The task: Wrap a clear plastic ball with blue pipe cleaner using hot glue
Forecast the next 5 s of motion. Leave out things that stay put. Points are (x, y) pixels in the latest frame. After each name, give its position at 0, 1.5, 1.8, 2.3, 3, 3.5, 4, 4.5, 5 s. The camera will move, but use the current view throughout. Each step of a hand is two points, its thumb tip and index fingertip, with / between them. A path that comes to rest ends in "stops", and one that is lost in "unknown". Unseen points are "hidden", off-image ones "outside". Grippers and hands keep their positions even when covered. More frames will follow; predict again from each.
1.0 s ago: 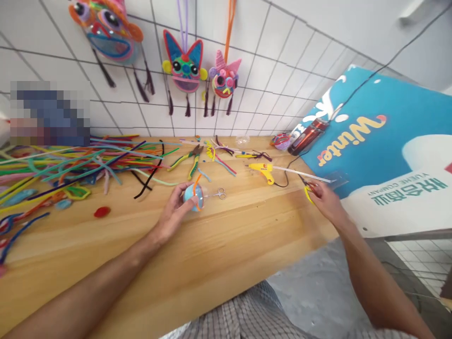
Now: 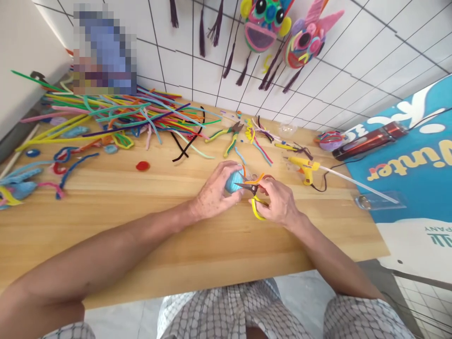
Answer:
yellow and red handled scissors: (255, 195) (272, 195) (324, 216) (338, 173) (323, 160) stops
short orange pipe cleaner piece: (258, 178) (252, 173) (279, 189) (315, 211) (315, 211) (296, 190) (251, 168) stops
left hand: (242, 191)/(245, 169) (238, 186)/(241, 168) (239, 188)/(241, 168) (239, 189)/(240, 169) (240, 188)/(241, 169) (241, 189)/(243, 172) (239, 186)/(242, 169) (238, 184)/(238, 164) (238, 184)/(237, 165)
right hand: (251, 197)/(252, 182) (267, 198)/(264, 187) (320, 219)/(316, 206) (337, 173)/(339, 168) (330, 183)/(327, 181) (300, 188)/(299, 191) (264, 164)/(262, 163) (252, 182)/(250, 184) (251, 181)/(256, 183)

